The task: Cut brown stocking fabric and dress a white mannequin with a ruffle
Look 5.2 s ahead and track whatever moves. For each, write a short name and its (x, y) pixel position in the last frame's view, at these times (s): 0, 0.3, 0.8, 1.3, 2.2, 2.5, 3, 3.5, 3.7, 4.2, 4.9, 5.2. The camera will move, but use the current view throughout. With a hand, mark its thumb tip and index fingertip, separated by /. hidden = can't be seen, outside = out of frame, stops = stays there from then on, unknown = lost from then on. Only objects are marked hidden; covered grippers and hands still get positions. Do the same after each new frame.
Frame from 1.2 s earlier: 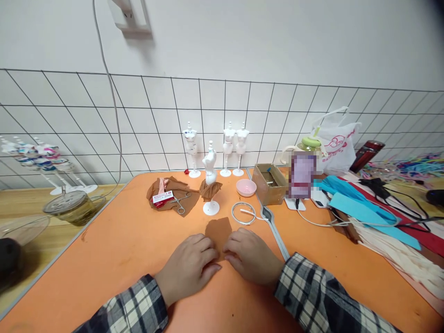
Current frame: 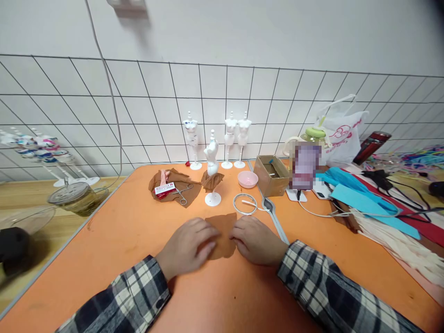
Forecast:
left hand: (211, 242)/(219, 236) (218, 255)/(222, 255) (220, 250)/(217, 256) (217, 248)/(216, 253) (218, 246)/(217, 250) (217, 247)/(214, 252) (216, 244)/(213, 251) (215, 245)/(215, 250) (215, 244)/(219, 246) (218, 244)/(219, 246) (216, 246)/(222, 232) (227, 243)/(225, 237)
right hand: (239, 240)/(233, 242) (231, 247)/(230, 248) (226, 250)/(229, 253) (227, 245)/(230, 250) (230, 242)/(233, 247) (230, 242)/(233, 246) (230, 241)/(234, 246) (230, 241)/(233, 245) (229, 241)/(231, 243) (229, 242)/(230, 243) (232, 237)/(235, 242) (230, 238)/(233, 244)

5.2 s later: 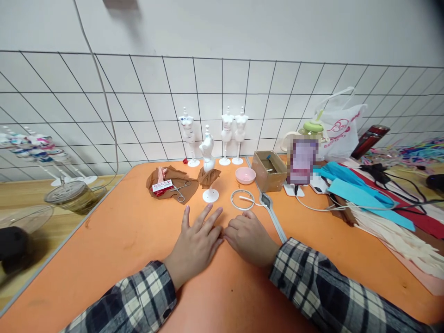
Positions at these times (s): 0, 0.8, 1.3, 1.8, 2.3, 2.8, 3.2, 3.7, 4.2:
small piece of brown stocking fabric: (221, 234) (223, 233) (221, 230) (220, 231) (219, 234) (155, 206) (168, 203) (170, 200) (164, 202)
small silver scissors: (178, 191) (178, 191) (178, 191) (178, 191) (178, 191) (178, 191) (175, 191) (179, 200) (192, 231)
left hand: (223, 237)/(222, 232) (213, 236)/(218, 238) (214, 234)/(217, 239) (215, 233)/(218, 238) (220, 236)/(226, 234) (157, 214)/(161, 218) (173, 212)/(177, 213) (176, 209)/(179, 208) (169, 207)/(169, 215)
right hand: (227, 233)/(230, 239) (221, 245)/(216, 227) (224, 234)/(221, 228) (224, 230)/(224, 230) (221, 235)/(216, 237) (185, 211)/(181, 210) (182, 199)/(181, 196) (187, 207)/(185, 203) (199, 235)/(191, 219)

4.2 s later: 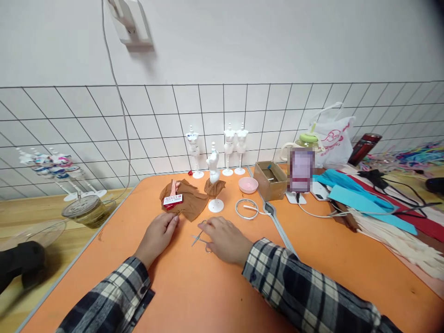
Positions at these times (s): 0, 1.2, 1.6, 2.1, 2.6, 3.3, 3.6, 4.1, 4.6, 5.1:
small piece of brown stocking fabric: (174, 214) (209, 213) (215, 230) (217, 234) stops
small silver scissors: (201, 240) (230, 227) (227, 249) (225, 250) (227, 251) (226, 248) (226, 246) (224, 243) (224, 245) (225, 247)
left hand: (179, 218)/(179, 226) (207, 217)/(210, 225) (216, 234)/(212, 247) (219, 237)/(214, 250) (221, 240)/(218, 254) (218, 235)/(215, 249) (221, 236)/(215, 249) (219, 235)/(213, 249) stops
right hand: (208, 245)/(200, 229) (230, 238)/(227, 236) (223, 268)/(225, 258) (222, 267)/(224, 259) (223, 267)/(224, 260) (224, 262)/(223, 258) (224, 261)/(225, 259) (224, 259)/(222, 259) stops

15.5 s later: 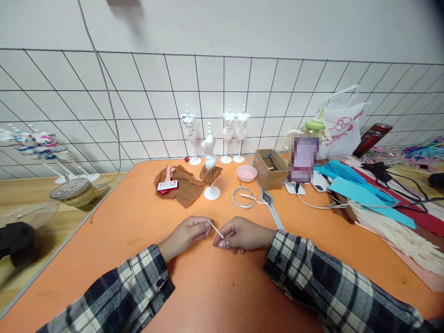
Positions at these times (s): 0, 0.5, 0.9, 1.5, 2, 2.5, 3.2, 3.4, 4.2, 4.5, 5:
small piece of brown stocking fabric: (210, 221) (203, 214) (195, 216) (197, 211) (200, 211) (207, 217) (217, 216) (215, 217) (214, 222) (213, 223) (207, 210)
small silver scissors: (219, 233) (226, 211) (232, 218) (231, 221) (231, 224) (231, 224) (231, 224) hidden hidden hidden (228, 219)
left hand: (212, 225)/(205, 237) (205, 212)/(207, 224) (195, 204)/(209, 208) (202, 210)/(205, 198) (206, 210)/(207, 200) (207, 220)/(205, 221) (214, 220)/(209, 235) (212, 219)/(208, 235) (217, 226)/(218, 206) (217, 227)/(221, 228) (206, 211)/(204, 225)
right hand: (218, 248)/(214, 248) (224, 230)/(226, 221) (233, 232)/(230, 210) (229, 220)/(222, 221) (277, 165)/(269, 154) (207, 227)/(206, 212) (226, 208)/(224, 202) (215, 232)/(215, 197) (216, 223)/(215, 222) (214, 224)/(215, 223) (230, 220)/(234, 222)

